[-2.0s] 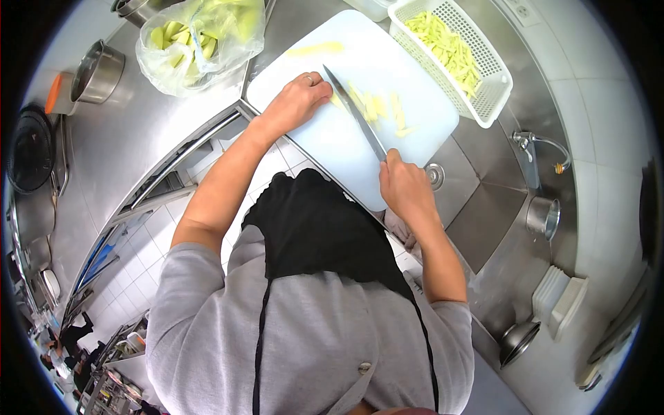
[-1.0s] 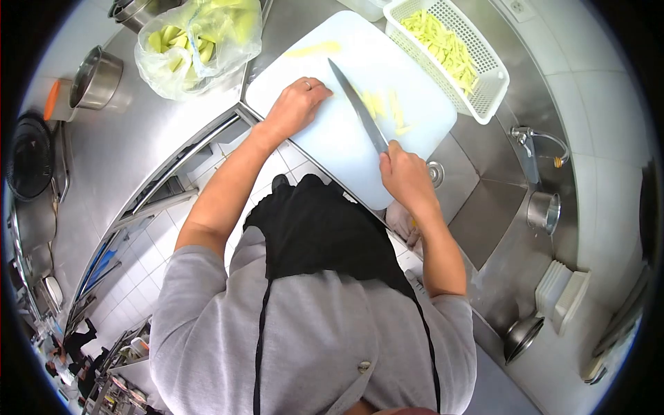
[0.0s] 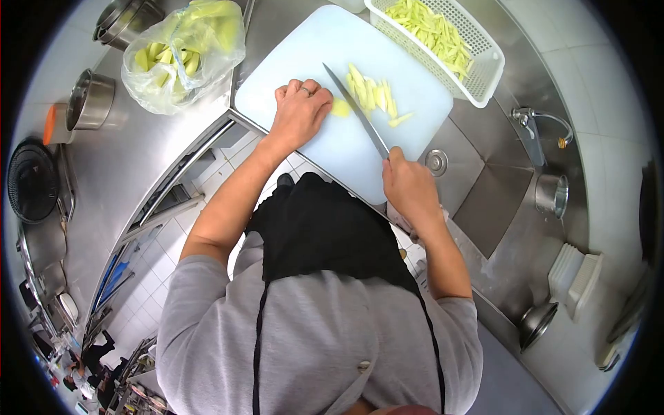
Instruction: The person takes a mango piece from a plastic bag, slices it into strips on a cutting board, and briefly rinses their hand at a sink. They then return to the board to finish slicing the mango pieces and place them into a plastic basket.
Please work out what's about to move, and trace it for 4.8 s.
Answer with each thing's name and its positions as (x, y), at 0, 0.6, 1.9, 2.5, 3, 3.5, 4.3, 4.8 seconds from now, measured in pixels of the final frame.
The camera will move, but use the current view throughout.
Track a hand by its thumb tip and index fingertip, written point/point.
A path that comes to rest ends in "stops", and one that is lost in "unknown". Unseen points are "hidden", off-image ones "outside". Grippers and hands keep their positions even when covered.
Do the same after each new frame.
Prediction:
orange-handled chef's knife: (373, 136) (370, 134) (349, 126) (343, 124) (341, 124) (338, 127) (341, 128) (372, 129)
thin green mango slice: (330, 104) (331, 104) (319, 101) (312, 100) (306, 98) (301, 97) (296, 90) hidden
left hand: (327, 106)/(329, 100) (324, 103)/(329, 98) (308, 99)/(310, 96) (301, 96)/(303, 95) (296, 95)/(297, 92) (290, 95)/(293, 90) (279, 100)/(282, 93) (334, 112)/(341, 91)
right hand: (389, 163)/(396, 165) (389, 159)/(392, 161) (362, 151)/(371, 152) (354, 146)/(365, 148) (353, 148)/(363, 150) (350, 148)/(360, 148) (356, 148)/(366, 149) (381, 154)/(393, 150)

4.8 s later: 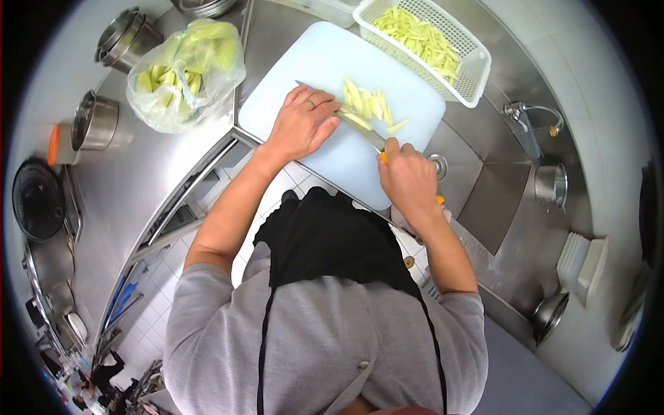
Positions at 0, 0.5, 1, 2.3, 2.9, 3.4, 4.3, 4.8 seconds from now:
orange-handled chef's knife: (370, 137) (378, 143) (390, 161) (374, 146) (476, 100) (479, 115) (408, 165) (392, 164)
bunch of green mango strips: (366, 107) (375, 104) (369, 105) (360, 89) (421, 43) hidden hidden hidden
left hand: (333, 123)/(338, 103) (366, 137)/(367, 114) (357, 78)/(352, 51) (372, 92)/(368, 74) (447, 53)/(442, 33) (424, 31)/(424, 22) (341, 85)/(338, 89) (358, 84)/(354, 81)
right hand: (381, 160)/(392, 156) (395, 166)/(400, 166) (406, 188)/(413, 188) (373, 159)/(372, 153) (471, 105)/(471, 111) (473, 124)/(472, 131) (415, 182)/(412, 187) (397, 177)/(394, 183)

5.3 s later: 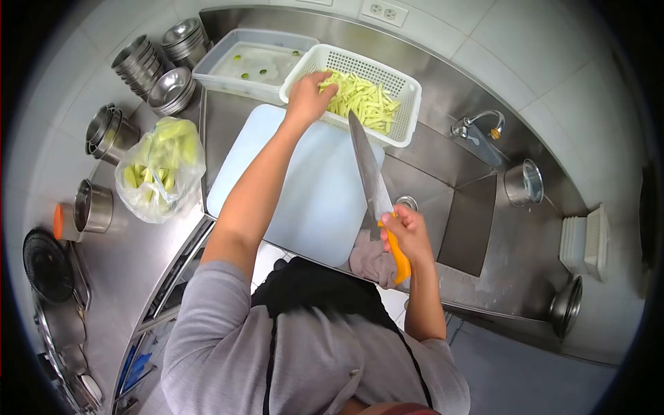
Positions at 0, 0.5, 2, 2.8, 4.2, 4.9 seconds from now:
orange-handled chef's knife: (379, 198) (330, 215) (326, 215) (325, 211) (327, 215) (324, 208)
peeled green mango piece: hidden hidden hidden (135, 185) (283, 191) (284, 190)
left hand: (333, 86)/(327, 74) (337, 97)/(342, 79) (364, 77)/(365, 66) (145, 190)/(141, 185) (268, 191)/(280, 178) (271, 191)/(272, 173)
right hand: (381, 213)/(383, 218) (331, 227)/(335, 233) (328, 227)/(335, 233) (328, 223)/(334, 230) (329, 234)/(334, 230) (326, 224)/(333, 222)

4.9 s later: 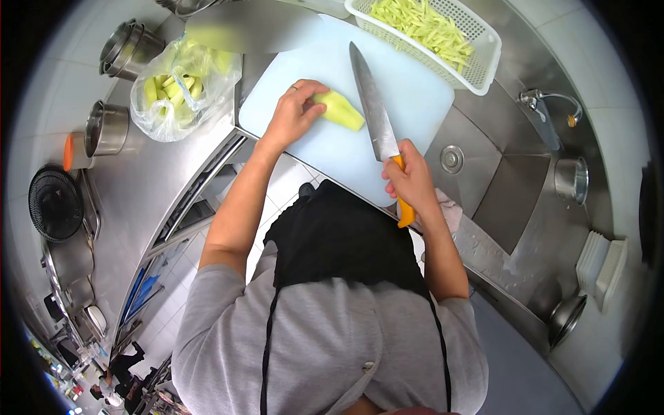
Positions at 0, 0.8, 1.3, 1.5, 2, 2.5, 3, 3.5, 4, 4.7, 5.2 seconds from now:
orange-handled chef's knife: (383, 138) (392, 144) (388, 144) (386, 148) (394, 153) (387, 155) (379, 165) (386, 159) (384, 163) (392, 166) (393, 165)
peeled green mango piece: (338, 109) (332, 113) (321, 106) (328, 117) (339, 125) (348, 119) (346, 120) (335, 134) (344, 133) stops
left hand: (322, 108)/(326, 88) (312, 124)/(319, 114) (315, 117)/(312, 109) (299, 123)/(307, 104) (324, 135)/(339, 111) (332, 118)/(341, 108) (337, 114)/(339, 106) (324, 140)/(331, 118) (333, 129)/(340, 113) stops
right hand: (384, 157)/(390, 156) (390, 163)/(395, 162) (385, 165)/(391, 160) (385, 169)/(392, 161) (392, 172)/(398, 166) (387, 174)/(393, 170) (382, 186)/(390, 175) (387, 181)/(395, 171) (388, 183)/(396, 175) (406, 189)/(415, 185) (412, 188)/(419, 186)

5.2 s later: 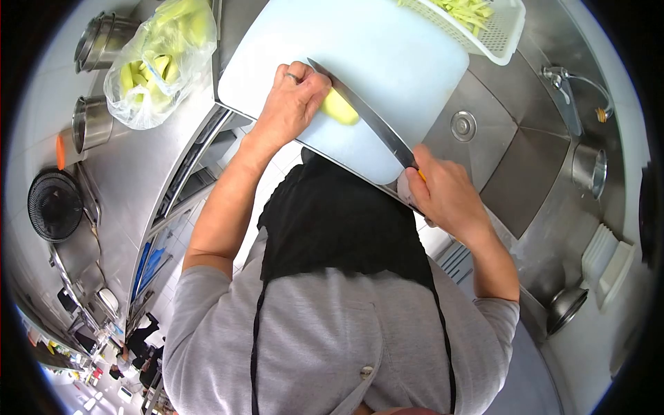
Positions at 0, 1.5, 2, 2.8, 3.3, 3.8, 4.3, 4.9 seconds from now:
orange-handled chef's knife: (392, 142) (368, 135) (381, 140) (377, 141) (370, 137) (365, 136) (355, 136) (401, 151)
left hand: (324, 93)/(329, 85) (316, 95)/(318, 91) (319, 98)/(320, 92) (317, 99)/(315, 94) (315, 100)/(312, 98) (314, 101)/(312, 99) (316, 104)/(311, 98) (325, 100)/(328, 77)
right hand: (413, 172)/(422, 169) (381, 158)/(392, 158) (396, 166)/(408, 168) (393, 167)/(404, 169) (382, 161)/(392, 161) (379, 162)/(390, 162) (370, 161)/(377, 161) (402, 176)/(411, 174)

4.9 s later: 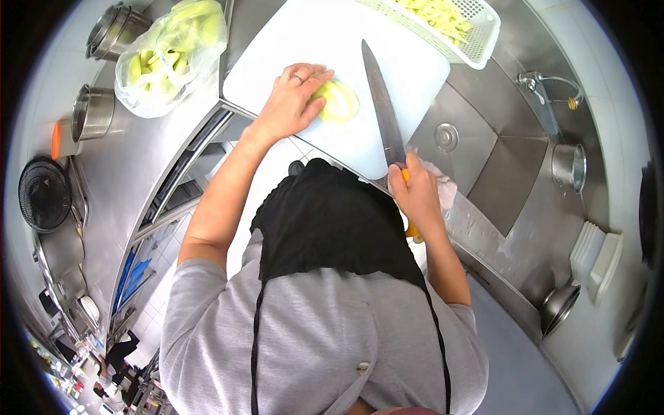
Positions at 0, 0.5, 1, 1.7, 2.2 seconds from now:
peeled green mango piece: (333, 100) (301, 76) (296, 60) stops
pale flat mango slice: (348, 100) (348, 100) (351, 97) (373, 92) (372, 92)
left hand: (324, 97)/(329, 77) (296, 74)/(300, 63) (342, 109)/(350, 94) (368, 87)/(370, 84) (365, 85)/(365, 83)
right hand: (393, 166)/(401, 166) (387, 162)/(397, 157) (389, 163)/(397, 155) (408, 166)/(413, 157) (408, 159)/(410, 153)

